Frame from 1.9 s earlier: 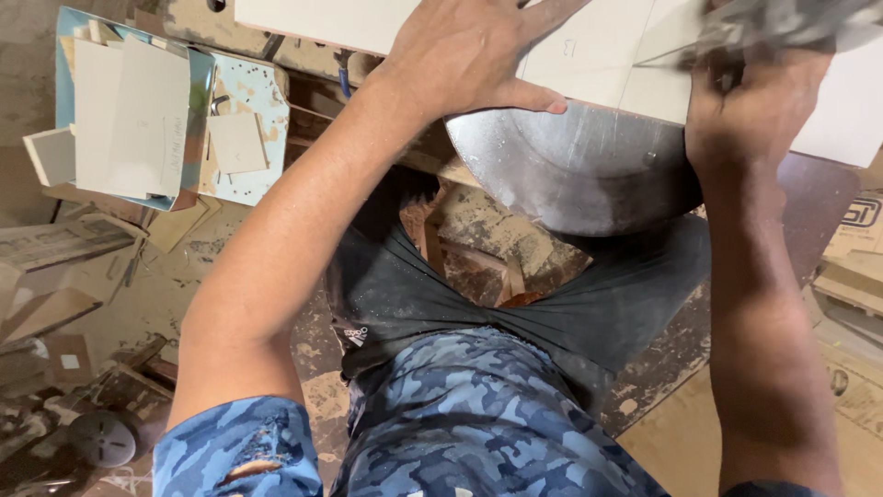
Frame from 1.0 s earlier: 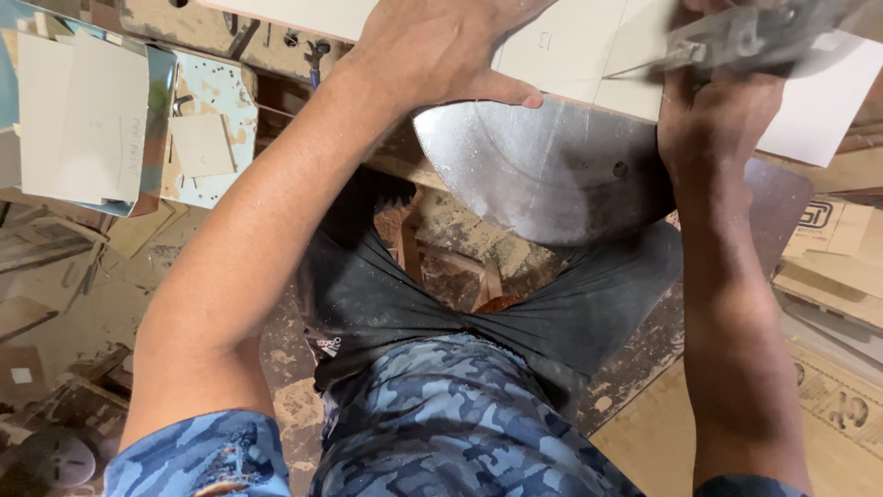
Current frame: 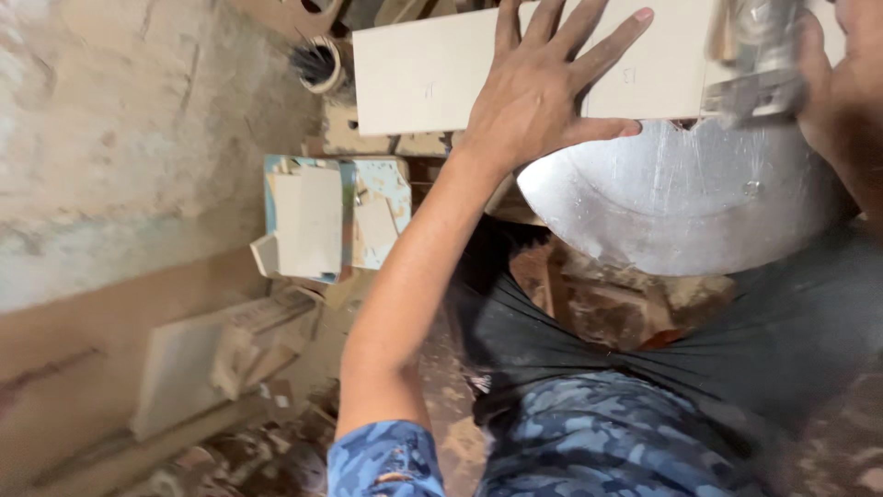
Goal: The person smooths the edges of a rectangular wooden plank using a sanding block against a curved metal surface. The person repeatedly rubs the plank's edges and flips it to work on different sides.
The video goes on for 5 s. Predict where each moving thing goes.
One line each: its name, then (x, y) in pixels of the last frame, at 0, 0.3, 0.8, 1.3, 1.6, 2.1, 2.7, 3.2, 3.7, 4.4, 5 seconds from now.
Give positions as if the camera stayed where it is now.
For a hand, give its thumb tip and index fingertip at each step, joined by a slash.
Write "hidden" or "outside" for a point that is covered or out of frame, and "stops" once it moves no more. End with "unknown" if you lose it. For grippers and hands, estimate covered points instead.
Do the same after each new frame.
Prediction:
long white wooden plank: (538, 65) (529, 65) (530, 53) (408, 262) (419, 337) (428, 336) (567, 228) (674, 81) (657, 60) (651, 54) (650, 50)
thick pale wooden block: hidden (816, 34) (839, 16) (660, 283) (408, 216) (375, 185) hidden hidden hidden hidden hidden
left hand: (632, 134)/(640, 19) (625, 128)/(634, 13) (630, 106)/outside (427, 275)/(394, 246) (440, 336)/(411, 321) (453, 352)/(418, 335) (606, 271)/(621, 198) (667, 161)/(674, 30) (667, 129)/(685, 2) (670, 125)/outside (668, 123)/outside
right hand: (761, 62)/(786, 7) (765, 81)/(794, 19) (753, 92)/(791, 7) (680, 331)/(676, 205) (377, 174)/(389, 167) (337, 201)/(356, 196) (682, 217)/(725, 142) (809, 68)/(804, 17) (783, 30)/outside (785, 25)/outside (790, 22)/outside

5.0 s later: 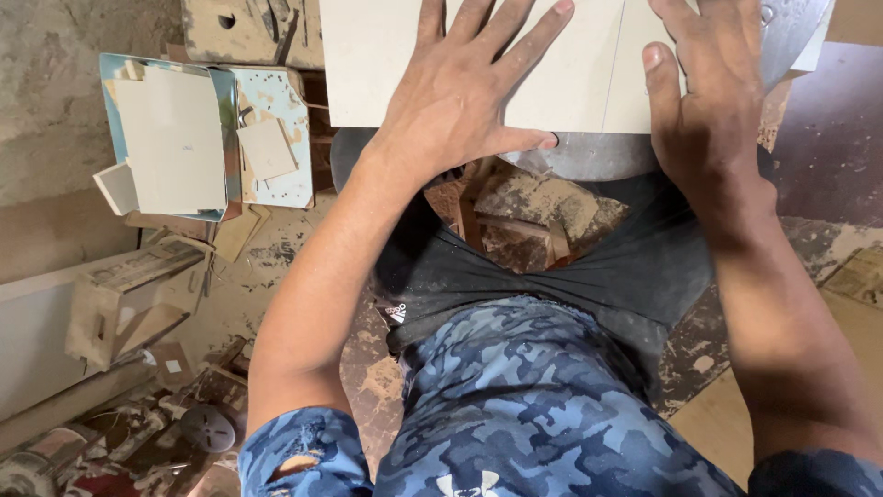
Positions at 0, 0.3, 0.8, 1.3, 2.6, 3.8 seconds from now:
long white wooden plank: (524, 66) (528, 70) (531, 69) (531, 67) (518, 61) (511, 54)

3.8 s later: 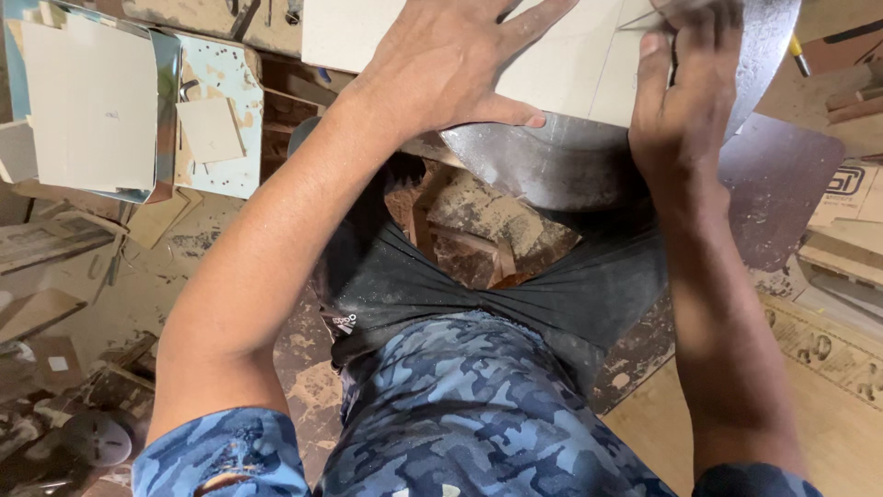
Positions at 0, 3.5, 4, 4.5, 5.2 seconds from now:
long white wooden plank: (510, 39) (500, 9) (503, 5) (473, 43) (430, 97)
small white rectangular wood piece: hidden hidden hidden (638, 41) (669, 97)
right hand: (656, 47)/(658, 29) (676, 18)/outside (639, 33)/(655, 4) (639, 41)/(661, 20) (792, 10)/outside

